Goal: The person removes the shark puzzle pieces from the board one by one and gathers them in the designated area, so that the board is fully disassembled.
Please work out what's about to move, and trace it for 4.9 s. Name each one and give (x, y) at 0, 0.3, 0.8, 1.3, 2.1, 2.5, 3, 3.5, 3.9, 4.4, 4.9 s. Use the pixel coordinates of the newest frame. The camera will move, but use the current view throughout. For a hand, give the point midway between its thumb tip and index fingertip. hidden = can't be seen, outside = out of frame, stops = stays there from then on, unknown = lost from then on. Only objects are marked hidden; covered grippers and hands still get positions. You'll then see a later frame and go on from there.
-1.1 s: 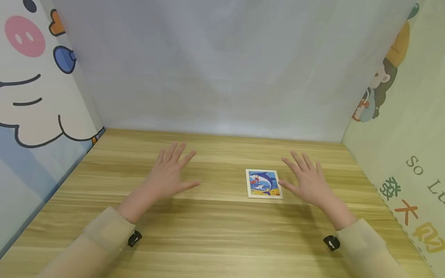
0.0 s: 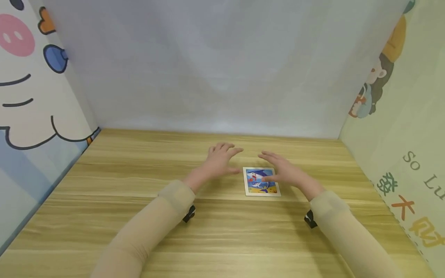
light blue and white corner puzzle piece: (250, 173) (250, 173) (250, 173) (251, 173) (250, 171) (249, 169) (240, 162) (222, 161) (202, 161) (188, 164) (188, 164)
left hand: (239, 159) (245, 166) (246, 173) (246, 172) (245, 170) (244, 165) (235, 157) (219, 155) (200, 155) (187, 158) (191, 155)
right hand: (255, 165) (256, 172) (256, 177) (254, 174) (253, 175) (253, 175) stops

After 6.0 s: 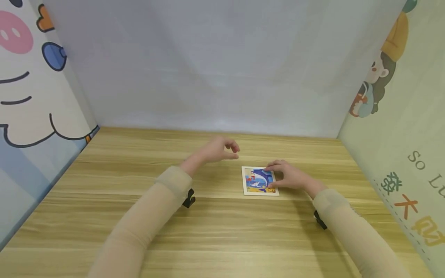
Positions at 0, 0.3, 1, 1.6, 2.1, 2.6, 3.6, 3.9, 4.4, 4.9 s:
dark blue shark fin puzzle piece: (259, 171) (259, 171) (259, 171) (259, 171) (259, 171) (260, 171) (260, 171) (260, 169) (246, 160) (224, 154)
left hand: (235, 154) (243, 158) (249, 172) (249, 172) (251, 169) (253, 168) (252, 169) (251, 167) (239, 159) (218, 154)

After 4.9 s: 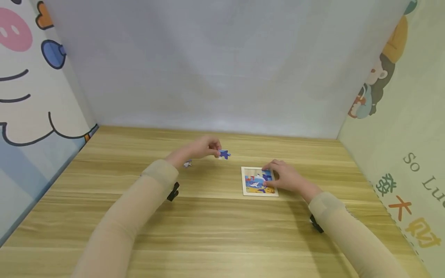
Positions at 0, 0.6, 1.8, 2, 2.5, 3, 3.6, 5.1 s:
dark blue shark fin puzzle piece: (224, 154) (205, 160) (201, 163) stops
left hand: (218, 154) (201, 158) (207, 156) (214, 156) (236, 155) (254, 161) (257, 173) (262, 169)

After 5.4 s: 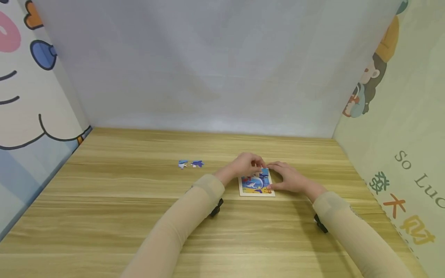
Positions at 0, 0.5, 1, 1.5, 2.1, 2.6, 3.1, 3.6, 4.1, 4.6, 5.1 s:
sky blue corner puzzle piece: (264, 172) (259, 166) (241, 161) (222, 161) (213, 164) stops
left hand: (259, 167) (253, 160) (238, 155) (219, 155) (211, 159) (214, 157) (228, 161) (239, 173) (241, 180) stops

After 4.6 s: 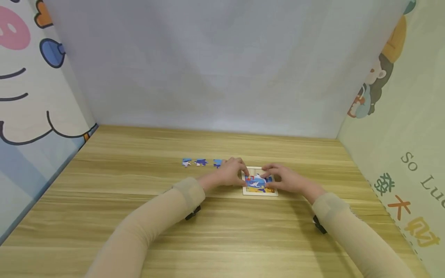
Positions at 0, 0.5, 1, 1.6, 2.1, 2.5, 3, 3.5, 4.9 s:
red and blue edge puzzle piece: (249, 179) (250, 179) (249, 177) (245, 167) (234, 158) (216, 159) (192, 165) (185, 172) (185, 175)
left hand: (244, 178) (244, 178) (244, 173) (238, 163) (228, 155) (211, 156) (189, 161) (183, 168) (218, 155)

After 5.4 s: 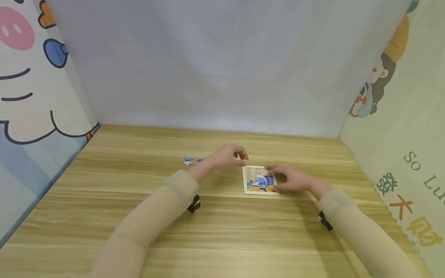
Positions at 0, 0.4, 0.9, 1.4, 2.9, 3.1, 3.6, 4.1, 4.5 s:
white and light blue center puzzle piece: (261, 179) (261, 179) (261, 180) (261, 179) (253, 168) (248, 163) (227, 162) (209, 169) (202, 175)
left hand: (243, 160) (253, 168) (254, 176) (254, 176) (248, 162) (243, 158) (223, 157) (206, 164) (200, 169)

